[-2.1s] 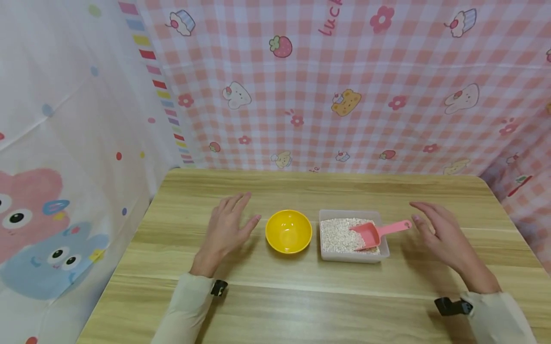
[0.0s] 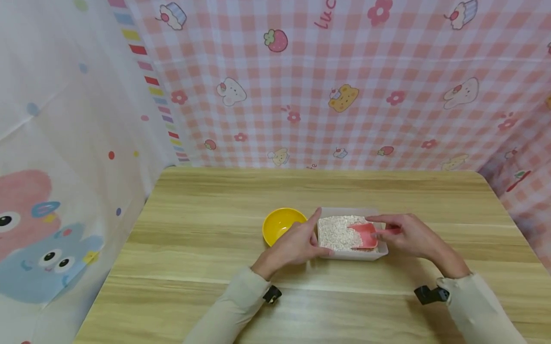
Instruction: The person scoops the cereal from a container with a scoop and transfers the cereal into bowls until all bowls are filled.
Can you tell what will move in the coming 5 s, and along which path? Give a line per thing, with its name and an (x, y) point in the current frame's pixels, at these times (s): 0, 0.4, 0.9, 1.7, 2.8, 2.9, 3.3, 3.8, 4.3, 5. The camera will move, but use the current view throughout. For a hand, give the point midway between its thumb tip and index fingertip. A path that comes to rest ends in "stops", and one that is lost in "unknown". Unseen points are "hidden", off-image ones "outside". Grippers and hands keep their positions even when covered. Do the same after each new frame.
pink plastic scoop: (370, 235) (369, 235) (367, 235) (368, 235) (368, 232) (368, 232) (367, 230) (367, 229) (366, 225) (362, 222)
left hand: (323, 226) (322, 226) (322, 227) (322, 227) (321, 228) (321, 228) (320, 230) (297, 224) (280, 221) (281, 227)

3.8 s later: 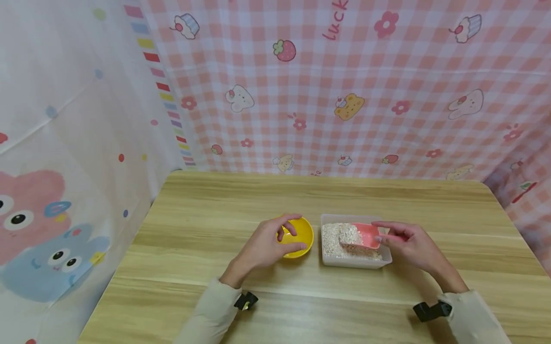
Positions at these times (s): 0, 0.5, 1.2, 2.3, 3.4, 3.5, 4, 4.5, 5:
pink plastic scoop: (371, 236) (370, 232) (367, 229) (360, 222) (330, 219) (328, 219) (318, 221) (312, 223) (308, 224)
left hand: (301, 229) (285, 226) (285, 232) stops
right hand: (370, 229) (367, 224) (365, 223) (358, 216) (328, 213) (327, 213) (317, 215) (307, 216) (302, 219)

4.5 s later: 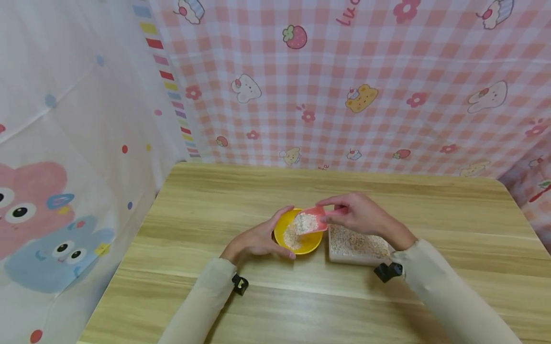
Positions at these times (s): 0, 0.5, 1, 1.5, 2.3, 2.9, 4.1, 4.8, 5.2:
pink plastic scoop: (319, 220) (315, 221) (316, 221) (322, 217) (356, 218) (379, 227) (378, 235) stops
right hand: (315, 213) (310, 215) (310, 219) (321, 211) (356, 212) (377, 219) (374, 229) stops

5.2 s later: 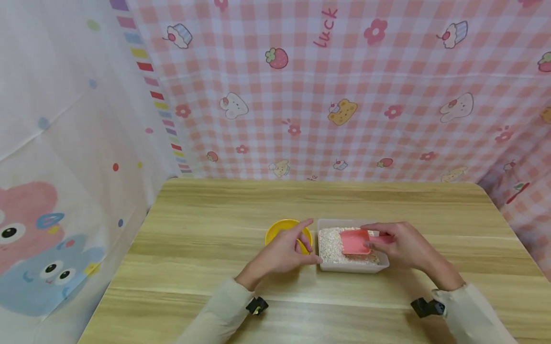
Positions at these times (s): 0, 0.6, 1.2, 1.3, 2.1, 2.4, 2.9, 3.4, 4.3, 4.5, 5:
pink plastic scoop: (362, 242) (360, 242) (356, 242) (356, 242) (350, 241) stops
right hand: (357, 234) (355, 233) (351, 234) (350, 234) (345, 234) (343, 234) (345, 234) stops

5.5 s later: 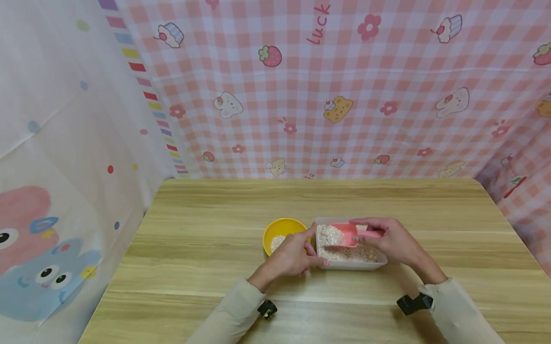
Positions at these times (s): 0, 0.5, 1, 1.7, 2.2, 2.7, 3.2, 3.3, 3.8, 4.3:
pink plastic scoop: (350, 235) (350, 234) (350, 234) (350, 233) (349, 233) (350, 234) (349, 233) (349, 232) (348, 229) (343, 224)
left hand: (319, 237) (319, 237) (318, 238) (297, 231) (280, 229) (279, 232) (283, 235) stops
right hand: (347, 229) (348, 228) (348, 228) (347, 228) (348, 228) (347, 228) (347, 227) (348, 226) (347, 223) (342, 218)

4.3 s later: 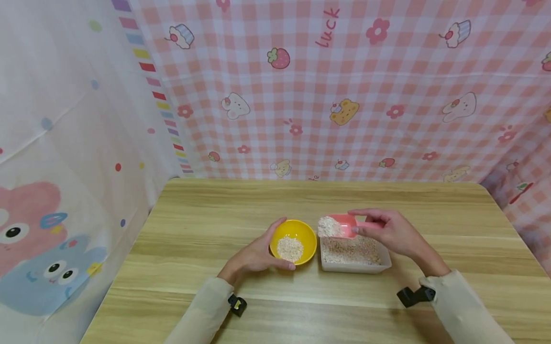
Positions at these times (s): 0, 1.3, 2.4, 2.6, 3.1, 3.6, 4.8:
pink plastic scoop: (348, 226) (323, 226) (316, 230) (315, 230) (314, 230) (316, 228) (344, 227)
right hand: (346, 220) (322, 221) (313, 223) (311, 225) (311, 225) (311, 224) (343, 221)

